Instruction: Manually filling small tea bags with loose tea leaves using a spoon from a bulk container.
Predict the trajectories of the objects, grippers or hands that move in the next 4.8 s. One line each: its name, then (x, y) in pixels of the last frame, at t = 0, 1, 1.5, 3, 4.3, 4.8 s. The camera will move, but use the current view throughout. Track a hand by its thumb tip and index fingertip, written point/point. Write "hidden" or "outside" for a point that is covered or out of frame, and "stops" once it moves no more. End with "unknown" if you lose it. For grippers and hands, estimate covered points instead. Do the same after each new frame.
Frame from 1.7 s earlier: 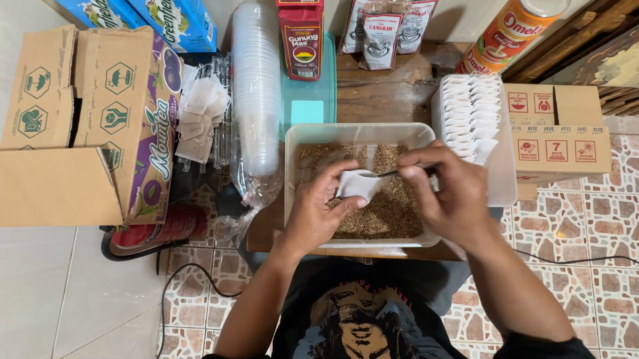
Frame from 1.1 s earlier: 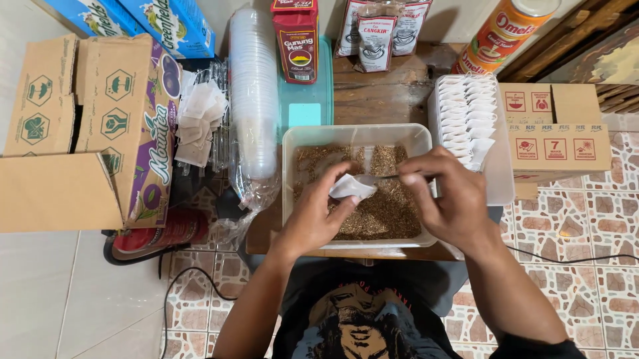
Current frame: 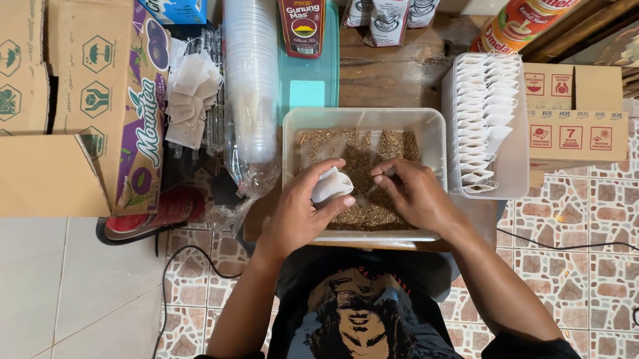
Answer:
metal spoon: (376, 186) (418, 175) (423, 164) (407, 185) (412, 174) (376, 185)
small white tea bag: (332, 186) (337, 193) (345, 196) (364, 194) (323, 183) (329, 188)
left hand: (352, 203)/(340, 163) (347, 210)/(346, 173) (354, 217)/(352, 176) (369, 214)/(370, 185) (350, 209)/(333, 172) (350, 209)/(335, 175)
right hand: (378, 178)/(373, 175) (435, 159)/(430, 153) (444, 146)/(440, 134) (417, 183)/(407, 170) (430, 165)/(424, 157) (378, 179)/(372, 176)

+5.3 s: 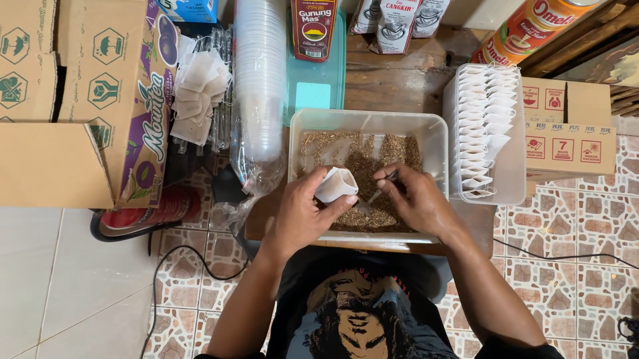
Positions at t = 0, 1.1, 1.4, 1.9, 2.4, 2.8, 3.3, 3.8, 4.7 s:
metal spoon: (379, 190) (434, 177) (455, 169) (441, 166) (430, 167) (413, 176) (409, 179) (404, 181) (381, 188)
small white tea bag: (335, 185) (342, 189) (350, 191) (363, 195) (365, 193) (369, 192) (367, 191) (359, 190) (346, 195)
left hand: (353, 199)/(342, 180) (353, 203)/(347, 179) (364, 207)/(355, 178) (374, 210)/(366, 179) (375, 210)/(366, 177) (374, 216)/(373, 180) (368, 208)/(368, 189) (359, 206)/(360, 176) (351, 215)/(354, 176)
right hand: (381, 182)/(376, 179) (455, 160)/(451, 147) (484, 153)/(483, 141) (461, 147)/(459, 136) (451, 151)/(448, 139) (422, 173)/(419, 165) (415, 177)/(411, 174) (414, 184)/(407, 179) (384, 178)/(381, 175)

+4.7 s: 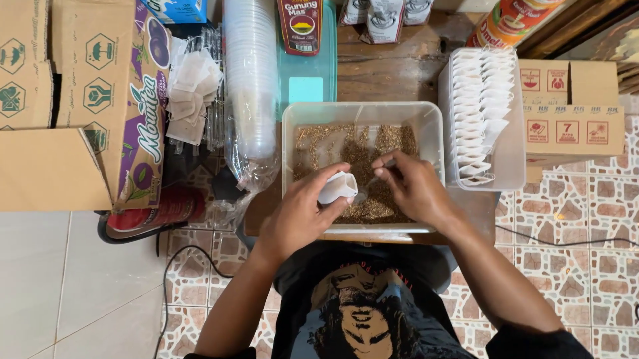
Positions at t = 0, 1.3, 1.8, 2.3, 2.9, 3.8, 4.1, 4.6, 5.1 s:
metal spoon: (375, 179) (430, 161) (415, 166) (402, 179) (396, 191) (385, 173) (373, 178) (376, 178) (415, 163)
small white tea bag: (337, 188) (345, 193) (354, 192) (353, 190) (355, 190) (332, 176) (333, 179) (328, 178) (336, 181)
left hand: (344, 208)/(345, 169) (346, 221)/(344, 179) (359, 214)/(354, 173) (358, 209)/(357, 166) (363, 208)/(364, 186) (343, 200)/(335, 164) (344, 199)/(334, 165) (340, 199)/(329, 165) (344, 201)/(342, 165)
right hand: (377, 170)/(374, 167) (449, 143)/(445, 131) (433, 153)/(429, 142) (413, 178)/(410, 172) (407, 201)/(400, 198) (393, 170)/(389, 164) (379, 174)/(376, 168) (380, 173)/(376, 166) (432, 145)/(428, 131)

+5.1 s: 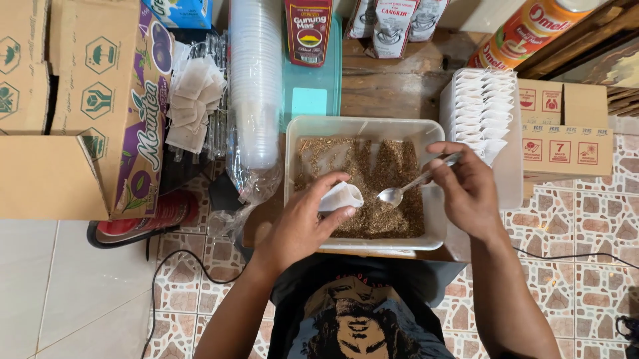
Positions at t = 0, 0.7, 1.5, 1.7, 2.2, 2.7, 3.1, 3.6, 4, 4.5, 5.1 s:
metal spoon: (417, 179) (415, 180) (410, 192) (420, 173) (381, 177) (370, 187) (391, 175) (429, 162) (406, 185) (404, 205) (464, 188)
small white tea bag: (340, 197) (371, 197) (368, 198) (355, 191) (330, 196) (330, 196) (330, 194) (350, 202) (363, 205) (365, 201) (341, 176)
left hand: (349, 217)/(347, 181) (367, 220)/(366, 178) (369, 214)/(365, 177) (357, 207)/(359, 171) (343, 223)/(329, 179) (344, 216)/(329, 181) (343, 215)/(326, 180) (362, 219)/(351, 183) (366, 225)/(363, 181) (362, 220)/(355, 182) (352, 192)/(345, 168)
right hand: (435, 163)/(431, 149) (426, 177)/(424, 171) (424, 194)/(420, 188) (449, 169)/(445, 163) (386, 171)/(382, 166) (371, 175)/(368, 172) (398, 163)/(395, 154) (448, 145)/(444, 132) (414, 182)/(412, 174) (412, 206)/(408, 201) (504, 187)/(505, 182)

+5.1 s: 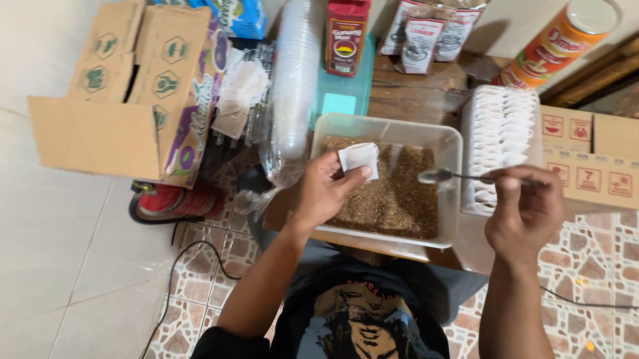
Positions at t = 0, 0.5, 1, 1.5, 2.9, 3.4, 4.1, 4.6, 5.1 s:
metal spoon: (473, 177) (442, 194) (436, 180) (424, 177) (412, 177) (439, 162) (462, 161) (418, 187) (386, 183)
small white tea bag: (359, 161) (355, 166) (350, 167) (360, 176) (350, 171) (376, 185) (373, 180) (361, 169) (353, 162)
left hand: (368, 174)/(364, 155) (365, 170)/(363, 163) (373, 185)/(354, 156) (352, 189)/(368, 167) (351, 192)/(358, 156) (377, 203)/(378, 167) (380, 198)/(376, 183) (366, 181)/(361, 165) (361, 181)/(353, 141)
right hand: (510, 176)/(512, 174) (464, 189)/(465, 185) (459, 174)/(458, 170) (441, 174)/(439, 167) (423, 167)/(419, 158) (458, 147)/(455, 137) (501, 166)/(504, 164) (430, 184)/(427, 177) (389, 177)/(387, 174)

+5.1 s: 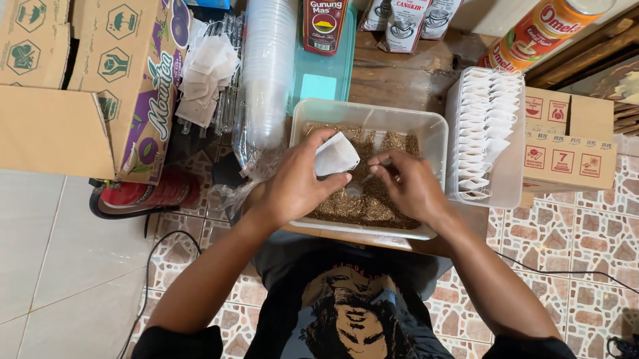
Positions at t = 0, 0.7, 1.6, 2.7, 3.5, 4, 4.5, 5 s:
metal spoon: (370, 177) (379, 178) (411, 159) (442, 183) (431, 202) stops
small white tea bag: (335, 156) (325, 159) (369, 178) (358, 174) (379, 193) (382, 192) (507, 178) (513, 162)
left hand: (344, 176)/(335, 133) (335, 175)/(324, 142) (366, 196)/(364, 159) (364, 191)/(356, 158) (390, 207)/(380, 165) (385, 202)/(377, 194) (491, 184)/(492, 154) (502, 142)/(497, 127)
right hand: (373, 169)/(371, 165) (387, 165)/(381, 161) (429, 153)/(427, 148) (457, 184)/(458, 179) (401, 214)/(418, 189) (371, 210)/(386, 207) (502, 192)/(513, 168) (512, 175)/(520, 158)

